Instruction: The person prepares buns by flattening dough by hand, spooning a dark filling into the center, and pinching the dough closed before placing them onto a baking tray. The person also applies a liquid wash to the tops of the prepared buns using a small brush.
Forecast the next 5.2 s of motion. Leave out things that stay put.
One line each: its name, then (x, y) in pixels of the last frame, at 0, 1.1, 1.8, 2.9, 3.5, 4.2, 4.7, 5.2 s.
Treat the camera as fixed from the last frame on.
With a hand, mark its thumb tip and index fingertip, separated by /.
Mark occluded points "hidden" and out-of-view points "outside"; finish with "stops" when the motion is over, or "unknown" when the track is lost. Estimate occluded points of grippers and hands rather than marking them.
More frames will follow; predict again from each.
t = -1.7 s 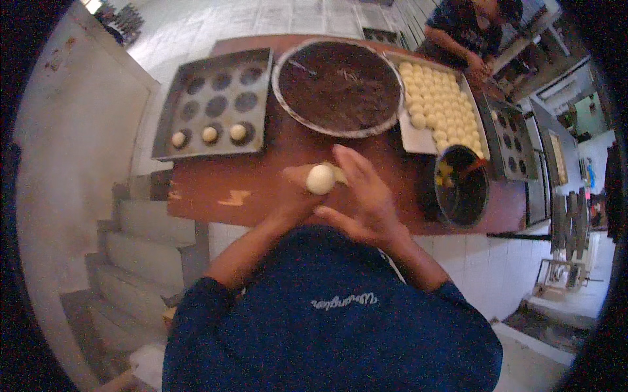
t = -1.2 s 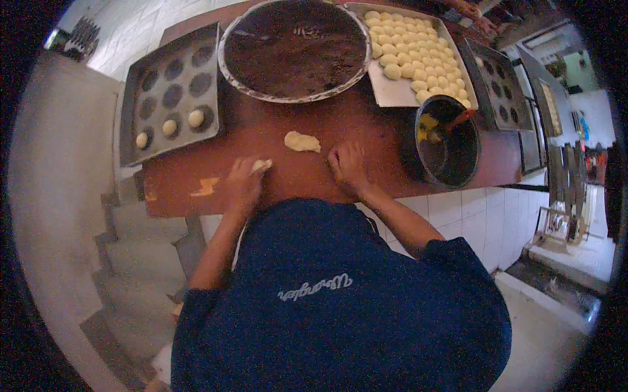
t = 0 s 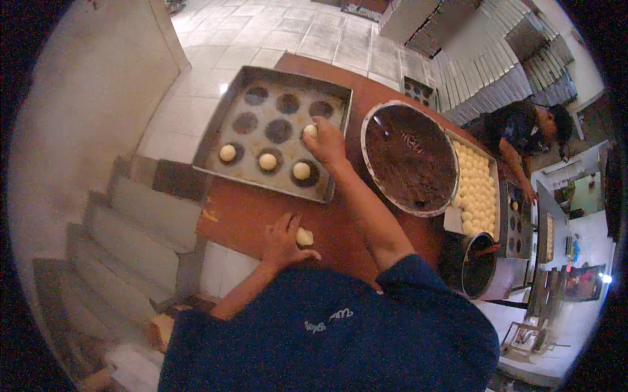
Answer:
pale dough ball: (304, 237) (370, 217) (367, 216) (342, 226) (340, 232) (362, 256) (382, 263) (395, 258)
small metal spoon: hidden (400, 189) (403, 193) (348, 223) hidden hidden hidden hidden
left hand: (317, 252)/(298, 218) (356, 226)/(362, 201) (358, 221)/(363, 195) (308, 201)/(329, 199) (307, 211)/(318, 202) (336, 239)/(344, 221) (351, 251)/(359, 227) (373, 252)/(369, 236)
right hand: (302, 140)/(311, 125) (411, 189)/(411, 188) (415, 192)/(407, 190) (375, 242)/(369, 230) (348, 230)/(348, 221) (356, 249)/(352, 232) (371, 240)/(372, 221) (380, 254)/(378, 240)

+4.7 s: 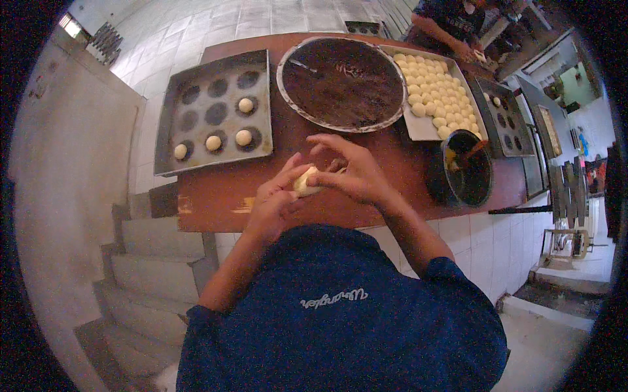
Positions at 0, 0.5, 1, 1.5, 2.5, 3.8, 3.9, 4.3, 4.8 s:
pale dough ball: (306, 181) (324, 178) (325, 170) (354, 178) (387, 181) (207, 108) stops
pale dough piece: (348, 170) (348, 170) (348, 170) (311, 177) (236, 191) (249, 185) (241, 187) (223, 209) (319, 166)
left hand: (298, 188)/(303, 163) (328, 185)/(324, 171) (360, 163)/(353, 154) (361, 186)/(361, 170) (238, 194)/(232, 183) (255, 183)/(231, 175) (245, 185)/(225, 180) (224, 208)/(220, 197) (318, 168)/(315, 136)
right hand: (314, 170)/(309, 151) (334, 185)/(327, 171) (348, 193)/(340, 176) (346, 186)/(353, 161) (377, 178)/(383, 169) (222, 111)/(222, 91) (207, 127)/(209, 105) (320, 102)/(330, 99) (352, 107)/(353, 104)

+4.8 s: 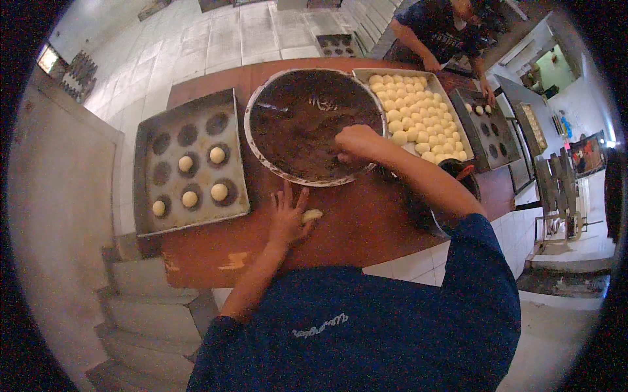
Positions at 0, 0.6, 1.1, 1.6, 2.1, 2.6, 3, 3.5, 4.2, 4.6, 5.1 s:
pale dough piece: (311, 216) (316, 219) (301, 240) (273, 231) (243, 236) (257, 255) (261, 242) (284, 244) (291, 252) (290, 254) (272, 237)
small metal spoon: (339, 157) (332, 179) (334, 196) (285, 225) (347, 155) hidden hidden hidden hidden hidden hidden
left hand: (310, 218)/(304, 187) (321, 221)/(313, 194) (299, 232)/(301, 213) (248, 226)/(269, 217) (209, 227)/(238, 214) (252, 254)/(263, 235) (266, 244)/(261, 227) (274, 235)/(285, 221) (275, 254)/(269, 228) (294, 265)/(274, 228) (295, 229)/(289, 232)
right hand: (343, 152)/(343, 147) (342, 173)/(339, 176) (345, 190)/(328, 192) (295, 241)/(286, 220) (349, 154)/(354, 147) (265, 257)/(260, 245) (271, 247)/(265, 234) (301, 255)/(292, 239) (304, 252)/(300, 242) (306, 261)/(295, 239) (319, 266)/(312, 245)

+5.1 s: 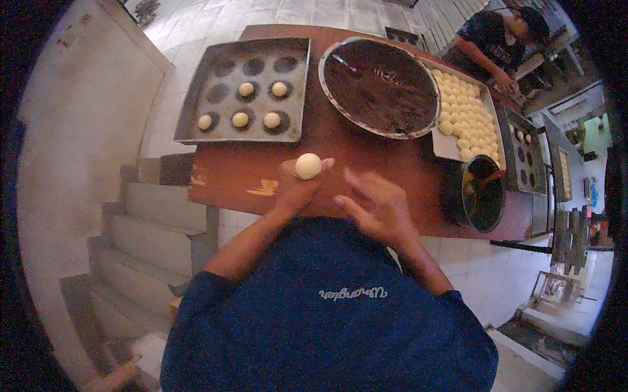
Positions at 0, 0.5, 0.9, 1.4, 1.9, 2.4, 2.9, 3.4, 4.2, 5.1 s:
pale dough piece: (308, 166) (348, 167) (370, 168) (313, 138) (246, 107) (224, 94) (211, 91) stops
clump of three dough balls: hidden hidden hidden hidden hidden hidden hidden hidden (416, 109) (331, 183)
left hand: (333, 165)/(324, 170) (250, 171)/(235, 159) (243, 172)/(230, 161) (244, 173)/(228, 164) (261, 173)/(241, 164) (267, 175)/(249, 165) (253, 174)/(236, 165) (241, 172)/(224, 164) (338, 204)/(325, 170) (303, 187)/(301, 173)
right hand: (349, 203)/(349, 179) (365, 166)/(373, 165) (360, 169)/(365, 162) (360, 192)/(363, 176) (241, 109)/(247, 104) (223, 102)/(219, 90) (237, 189)/(235, 183) (362, 178)/(358, 170) (423, 110)/(421, 106) (367, 184)/(375, 175)

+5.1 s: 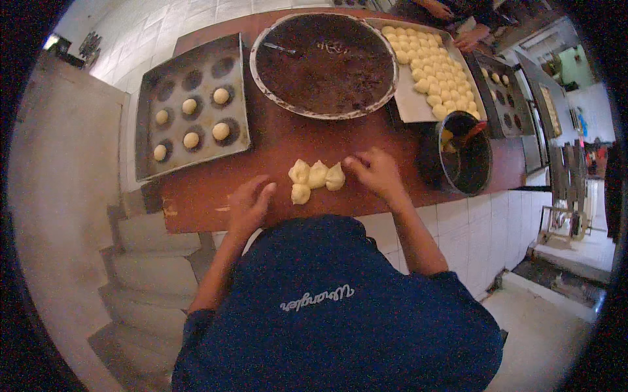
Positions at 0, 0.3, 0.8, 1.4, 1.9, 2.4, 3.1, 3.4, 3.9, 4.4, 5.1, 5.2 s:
pale dough ball: (335, 177) (382, 164) (257, 170) (274, 176) (273, 178) (271, 179) (245, 186) (229, 195) (251, 201) (243, 154) (236, 166) (239, 170)
clump of three dough balls: (305, 179) (317, 174) (304, 181) stops
small metal spoon: hidden hidden hidden (366, 106) (300, 65) (293, 66) (358, 100) (355, 101) (325, 92) (273, 155) hidden hidden
left hand: (276, 192)/(271, 177) (317, 183)/(319, 156) (258, 171)/(254, 152) (282, 186)/(278, 164) (284, 182)/(271, 162) (282, 181)/(266, 160) (247, 179)/(249, 172) (231, 188)/(235, 186) (249, 189)/(246, 177) (205, 150)/(227, 137) (228, 168)/(241, 153) (235, 173)/(245, 157)
right hand: (344, 171)/(351, 158) (383, 167)/(385, 161) (348, 98)/(358, 100) (368, 103)/(369, 94) (312, 71)/(308, 68) (304, 72)/(296, 69) (358, 97)/(360, 97) (360, 92)/(357, 97) (339, 94)/(329, 94) (312, 169)/(298, 154) (252, 176)/(242, 153) (252, 168)/(246, 150)

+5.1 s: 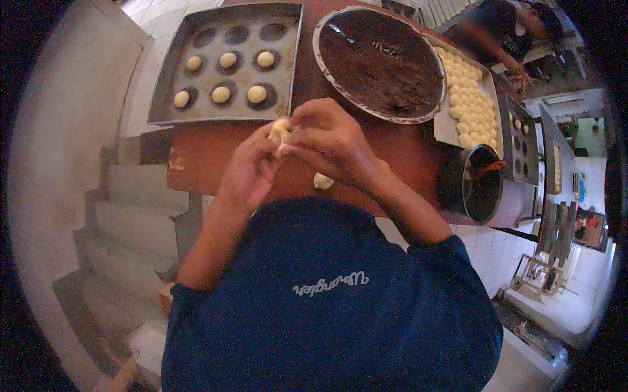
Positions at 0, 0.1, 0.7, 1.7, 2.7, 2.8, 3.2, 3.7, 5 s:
pale dough ball: (282, 135) (284, 140) (302, 145) (321, 138) (384, 165) (382, 150) (382, 160) (380, 174) (270, 19)
clump of three dough balls: (324, 178) (324, 178) (324, 178) (324, 178) (324, 178) (324, 178) (324, 178) (324, 178) (339, 166)
left hand: (269, 135)/(284, 123) (276, 142)/(288, 129) (304, 143)/(299, 129) (352, 128)/(350, 139) (254, 158)/(249, 151) (257, 155)/(251, 147) (255, 158)/(247, 149) (241, 143)/(233, 138) (318, 162)/(328, 142)
right hand: (295, 151)/(293, 123) (297, 142)/(297, 122) (311, 164)/(310, 138) (337, 183)/(328, 154) (378, 158)/(383, 150) (374, 151)/(381, 143) (369, 158)/(374, 146) (371, 178)/(373, 168) (383, 178)/(386, 174)

